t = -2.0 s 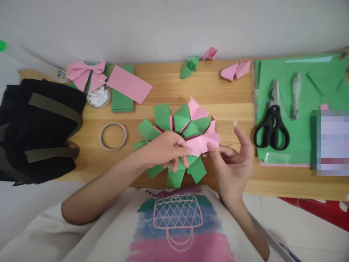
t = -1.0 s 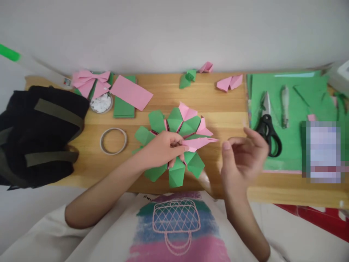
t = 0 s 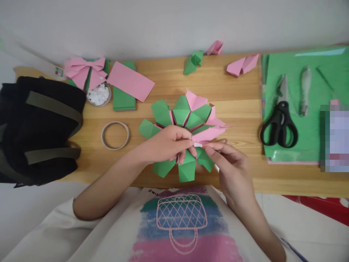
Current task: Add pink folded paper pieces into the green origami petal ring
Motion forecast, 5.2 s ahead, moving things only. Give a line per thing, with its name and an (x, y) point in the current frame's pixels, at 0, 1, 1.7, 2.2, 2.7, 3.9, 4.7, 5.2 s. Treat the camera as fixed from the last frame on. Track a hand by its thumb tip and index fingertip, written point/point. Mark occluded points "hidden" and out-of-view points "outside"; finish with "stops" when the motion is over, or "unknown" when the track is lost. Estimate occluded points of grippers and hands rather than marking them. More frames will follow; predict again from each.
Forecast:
pink folded paper piece: (208, 135) (209, 135) (211, 137) (212, 137) (215, 137) (211, 155) (207, 155) (211, 155)
left hand: (193, 143)/(195, 156) (194, 144)/(195, 156) (195, 144)/(197, 157) (197, 146)/(197, 154) (205, 142)/(199, 151) (187, 149)/(188, 154) (196, 152)/(194, 153) (194, 147)/(190, 152)
right hand: (206, 148)/(204, 146) (206, 149)/(203, 145) (208, 150)/(203, 145) (212, 145)/(211, 147) (212, 146)/(209, 147) (213, 155)/(208, 141) (202, 142)/(219, 119) (222, 143)/(220, 126)

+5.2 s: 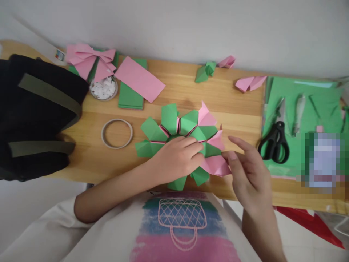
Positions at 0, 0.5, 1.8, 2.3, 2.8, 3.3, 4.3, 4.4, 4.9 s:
pink folded paper piece: (216, 165) (216, 167) (214, 168) (211, 172) (211, 172) (210, 171) (208, 176) stops
left hand: (201, 156)/(194, 159) (198, 153)/(200, 156) (201, 154)/(208, 160) (205, 155)/(210, 166) (204, 156)/(207, 169) (204, 155)/(205, 171) (201, 161)/(213, 159) (202, 162)/(210, 160) (205, 160)/(206, 166)
right hand: (228, 155)/(226, 138) (221, 164)/(211, 159) (230, 160)/(224, 161) (221, 171)/(214, 165) (219, 173)/(209, 171) (217, 174)/(205, 171) (211, 165)/(209, 171) stops

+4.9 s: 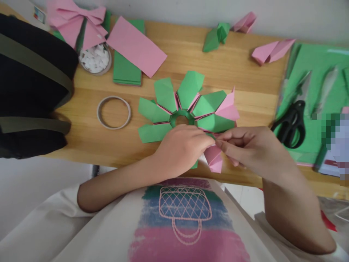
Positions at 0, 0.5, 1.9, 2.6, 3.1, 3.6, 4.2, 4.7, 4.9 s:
pink folded paper piece: (214, 157) (215, 158) (214, 157) (214, 157) (213, 156) (213, 156) (214, 158) (219, 165) (217, 165)
small white piece of double-sided tape: hidden hidden hidden (210, 144) (209, 145) (209, 145) (215, 152) (219, 158) (221, 160)
left hand: (210, 141)/(211, 148) (212, 144)/(214, 147) (211, 144)/(211, 150) (204, 143)/(211, 139) (201, 143)/(212, 138) (204, 145)/(212, 141) (211, 145)/(215, 147) (219, 156)/(218, 165) (219, 155)/(223, 162)
right hand: (215, 144)/(215, 151) (215, 144)/(215, 150) (216, 146)/(214, 153) (214, 144)/(213, 152) (215, 145)/(214, 152) (215, 145)/(213, 150) (215, 155)/(214, 157) (224, 168)/(221, 166) (223, 166)/(219, 164)

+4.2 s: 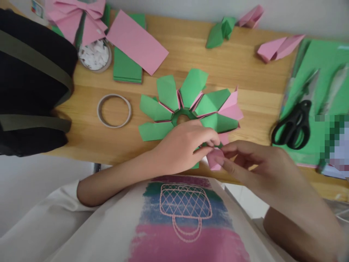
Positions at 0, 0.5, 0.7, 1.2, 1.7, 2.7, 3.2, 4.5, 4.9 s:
pink folded paper piece: (215, 159) (220, 165) (218, 165) (227, 170) (227, 172) (226, 171) (225, 171) (218, 168) (223, 169)
small white piece of double-sided tape: (216, 152) (220, 159) (222, 161) hidden hidden hidden hidden (222, 163) hidden
left hand: (212, 145)/(216, 148) (220, 157)/(219, 165) (220, 156)/(224, 162) (228, 167)/(219, 166) (227, 168)/(225, 167) (225, 169)/(224, 171) (226, 166)/(224, 172) (220, 159)/(223, 166) (224, 164)/(221, 169)
right hand: (216, 156)/(215, 158) (225, 169)/(221, 167) (224, 167)/(220, 164) (228, 170)/(224, 172) (229, 172)/(224, 171) (230, 173)/(221, 168) (227, 171)/(222, 170) (226, 168)/(223, 169) (225, 170)/(223, 170)

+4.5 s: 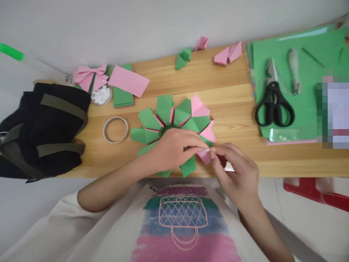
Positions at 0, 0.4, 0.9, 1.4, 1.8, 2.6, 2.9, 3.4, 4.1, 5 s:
pink folded paper piece: (204, 156) (207, 155) (207, 156) (207, 155) (207, 155) (205, 150) (205, 150) (203, 150) (203, 148) (199, 158)
small white piece of double-sided tape: (207, 150) hidden hidden hidden hidden (193, 133) hidden hidden hidden hidden
left hand: (203, 146)/(209, 153) (204, 148)/(205, 155) (203, 150)/(207, 156) (202, 150)/(208, 157) (204, 150)/(208, 154) (188, 139)/(193, 144) (101, 92)/(106, 93) (89, 93)/(95, 91) (190, 182)/(185, 159) (176, 156)/(179, 155)
right hand: (212, 155)/(208, 155) (210, 156)/(207, 156) (210, 158)/(203, 156) (210, 158)/(204, 156) (211, 158)/(203, 154) (211, 154)/(205, 153) (211, 153)/(208, 152) (209, 154)/(206, 153) (208, 146)/(205, 146) (198, 160)/(190, 156)

